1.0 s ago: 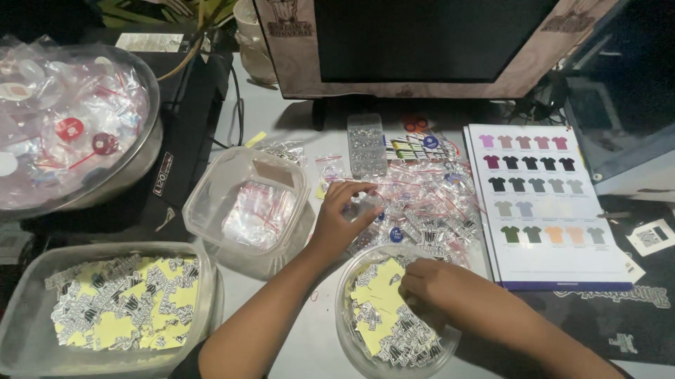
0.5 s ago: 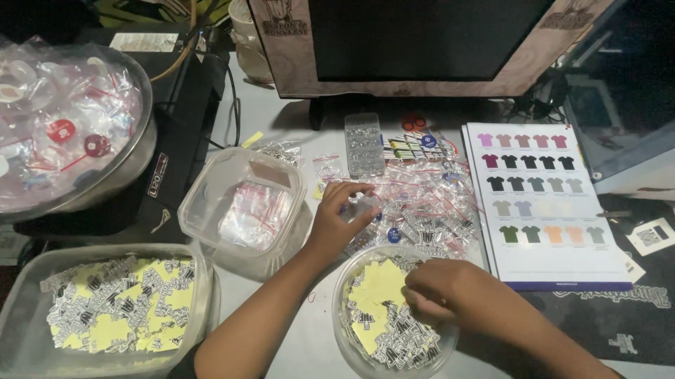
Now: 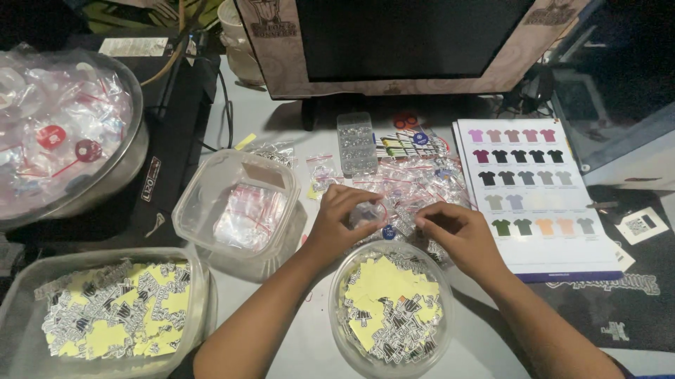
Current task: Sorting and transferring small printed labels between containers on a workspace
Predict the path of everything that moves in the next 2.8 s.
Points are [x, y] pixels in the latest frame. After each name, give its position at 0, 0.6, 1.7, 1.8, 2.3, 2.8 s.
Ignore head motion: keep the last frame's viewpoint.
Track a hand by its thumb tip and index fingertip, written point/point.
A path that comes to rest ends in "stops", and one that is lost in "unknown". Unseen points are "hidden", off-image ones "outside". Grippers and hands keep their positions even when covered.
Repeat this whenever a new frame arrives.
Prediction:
small black-and-white printed label: [412, 221] [396, 216] hidden hidden hidden hidden
small black-and-white printed label: hidden hidden hidden hidden [413, 274] [396, 221]
right hand: [416, 227]/[416, 218] [398, 222]/[399, 216] [413, 291]/[413, 281] [415, 294]/[419, 287] [414, 283]/[409, 276] [403, 239]/[404, 224]

